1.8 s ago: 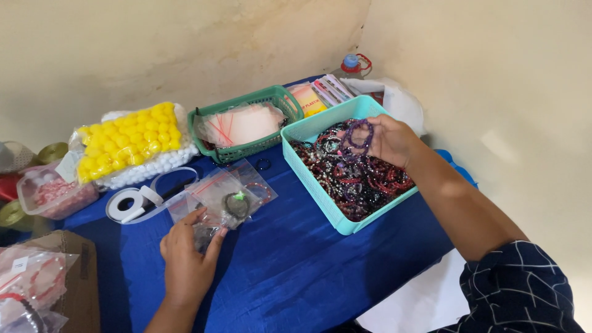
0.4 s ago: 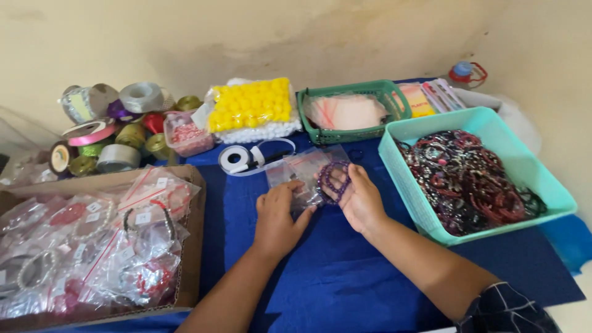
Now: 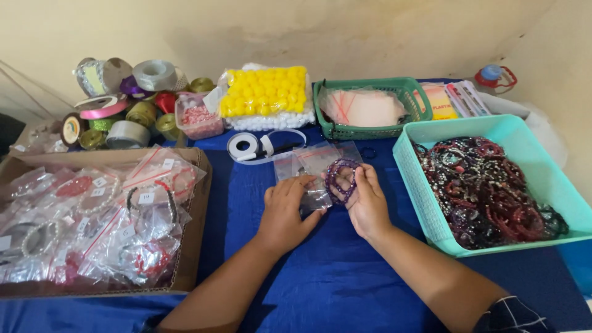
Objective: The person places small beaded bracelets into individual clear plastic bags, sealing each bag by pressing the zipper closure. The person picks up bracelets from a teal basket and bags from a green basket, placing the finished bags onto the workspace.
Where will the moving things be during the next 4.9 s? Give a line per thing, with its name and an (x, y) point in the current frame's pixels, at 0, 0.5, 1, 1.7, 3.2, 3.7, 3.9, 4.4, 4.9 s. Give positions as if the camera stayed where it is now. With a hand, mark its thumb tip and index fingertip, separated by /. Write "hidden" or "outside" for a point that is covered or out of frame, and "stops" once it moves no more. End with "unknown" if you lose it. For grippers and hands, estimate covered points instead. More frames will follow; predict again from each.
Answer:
purple beaded bracelet: (342, 181) (335, 183) (324, 189) (316, 198) (313, 201) stops
left hand: (321, 213)/(312, 178) (321, 211)/(311, 176) (319, 208)/(309, 176) (322, 212)/(316, 182) (328, 217)/(319, 182) (325, 213)/(308, 173) (327, 215)/(311, 174) (322, 205)/(299, 168) (326, 211)/(305, 169)
right hand: (362, 170)/(352, 168) (337, 184)/(334, 176) (340, 182)/(328, 180) (323, 197)/(331, 186) (329, 192)/(338, 178) (330, 189)/(330, 182) (327, 196)/(330, 185) (334, 190)/(336, 171) (330, 191)/(334, 178)

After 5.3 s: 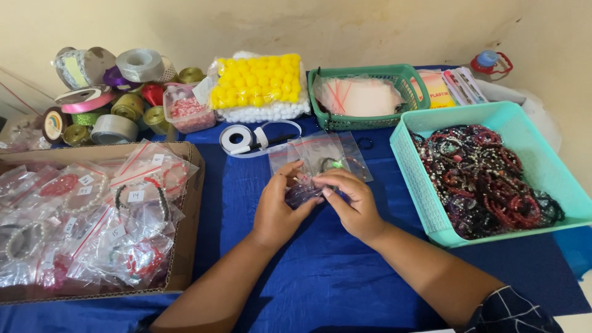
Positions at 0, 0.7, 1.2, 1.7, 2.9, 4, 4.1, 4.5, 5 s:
purple beaded bracelet: (304, 193) (326, 206) (313, 217) stops
small clear zipper bag: (305, 191) (324, 198) (315, 208) (314, 212) (313, 208) (311, 206) (310, 206) (314, 204) (313, 209)
left hand: (320, 202)/(300, 162) (316, 198)/(304, 162) (310, 189)/(313, 187) (313, 191)/(315, 186) (309, 187)/(312, 183) (306, 185)/(308, 183) (304, 183)/(304, 181) (301, 182)/(305, 183) (308, 188)/(310, 182)
right hand: (323, 191)/(316, 180) (336, 175)/(339, 161) (331, 183)/(342, 161) (327, 187)/(335, 164) (327, 186)/(338, 161) (326, 184)/(339, 167) (326, 182)/(339, 164) (332, 178)/(341, 163) (325, 185)/(335, 164)

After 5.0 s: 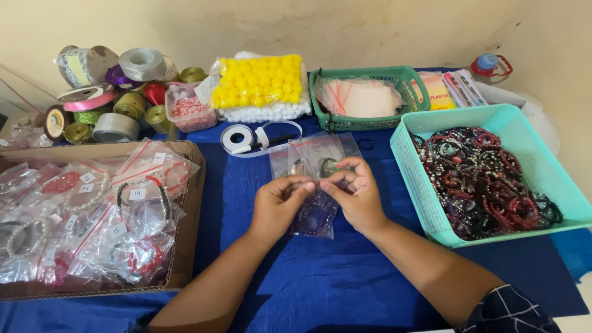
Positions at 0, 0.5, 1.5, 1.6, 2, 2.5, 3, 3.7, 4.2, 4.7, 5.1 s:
purple beaded bracelet: (314, 217) (285, 183) (254, 179) stops
small clear zipper bag: (314, 209) (294, 174) (258, 185) (255, 177) stops
small clear zipper bag: hidden hidden hidden hidden hidden (356, 111) (356, 102) (314, 191) (309, 212) stops
left hand: (310, 188)/(312, 183) (272, 163)/(264, 148) (305, 195)/(306, 167) (306, 197)/(307, 170) (305, 198)/(306, 172) (304, 197)/(305, 171) (301, 193)/(301, 166) (295, 176)/(291, 167) (306, 191)/(300, 189) (311, 193)/(303, 187) (310, 193)/(305, 187)
right hand: (326, 185)/(337, 165) (328, 187)/(340, 161) (340, 190)/(341, 172) (353, 156)/(356, 140) (361, 106)/(356, 95) (348, 112)/(343, 95) (346, 94)/(353, 87) (323, 177)/(325, 175) (326, 187)/(325, 186) (323, 191)/(324, 189) (324, 192)/(329, 185)

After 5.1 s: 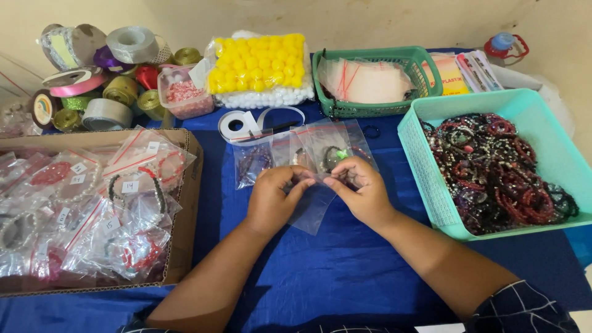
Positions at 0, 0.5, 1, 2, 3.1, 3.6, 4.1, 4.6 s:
small clear zipper bag: (311, 204) (308, 203) (311, 205) (312, 183) (316, 184) (320, 180) (312, 181) (309, 184)
left hand: (313, 184)/(308, 177) (311, 182)/(310, 180) (313, 180)/(309, 181) (301, 182)/(315, 167) (326, 197)/(317, 163) (322, 195)/(317, 160) (323, 193)/(314, 159) (320, 195)/(312, 159)
right hand: (328, 182)/(333, 175) (325, 186)/(323, 169) (326, 184)/(328, 178) (328, 183)/(329, 178) (326, 187)/(323, 180) (326, 192)/(332, 167) (483, 151)/(484, 146) (494, 162)/(503, 160)

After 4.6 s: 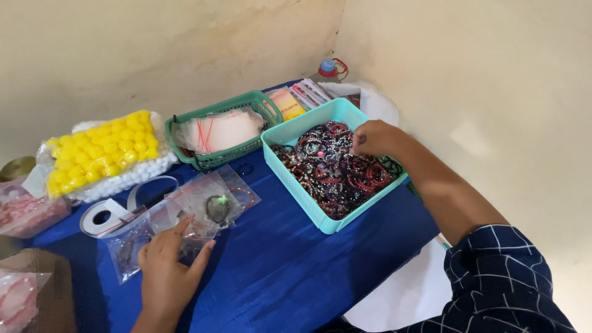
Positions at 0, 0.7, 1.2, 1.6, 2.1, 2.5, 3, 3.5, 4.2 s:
small clear zipper bag: (194, 241) (193, 239) (193, 240) (197, 239) (198, 241) (207, 254) stops
black beaded bracelet: hidden hidden (349, 142) (316, 141) (328, 118) (341, 140) hidden hidden hidden
left hand: (211, 247)/(190, 216) (212, 246)/(190, 217) (211, 245)/(190, 217) (214, 244)/(194, 216) (215, 245)/(193, 216) (242, 242)/(206, 195) (310, 164)/(317, 165) (317, 165)/(313, 162) (326, 152)/(326, 151)
right hand: (352, 155)/(358, 151) (349, 138)/(349, 140) (349, 117)/(344, 125) (320, 114)/(311, 124) (319, 105)/(321, 107) (335, 146)/(335, 139) (332, 178)/(329, 171) (329, 181)/(326, 176) (343, 155)/(334, 135)

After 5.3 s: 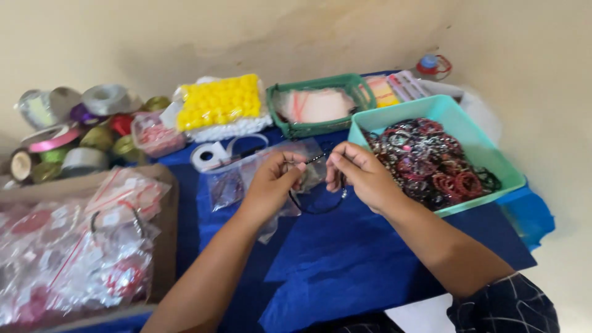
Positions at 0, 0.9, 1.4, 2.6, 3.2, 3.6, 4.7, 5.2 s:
small clear zipper bag: (276, 216) (276, 216) (276, 216) (255, 210) (279, 210) (279, 208) (282, 209) (284, 211)
black beaded bracelet: (317, 186) (285, 196) (291, 198) (304, 193) (297, 197) (295, 198) (302, 205) (295, 207)
left hand: (303, 167)/(304, 162) (284, 211)/(284, 181) (291, 212)/(292, 184) (274, 231)/(255, 193) (297, 229)/(276, 189) (296, 227)/(273, 187) (294, 224)/(279, 193) (295, 225)/(281, 194)
right hand: (336, 156)/(332, 164) (300, 213)/(293, 207) (301, 201)/(300, 192) (313, 184)/(310, 187) (302, 203)/(296, 190) (301, 211)/(293, 189) (302, 206)/(295, 196) (300, 219)/(304, 205)

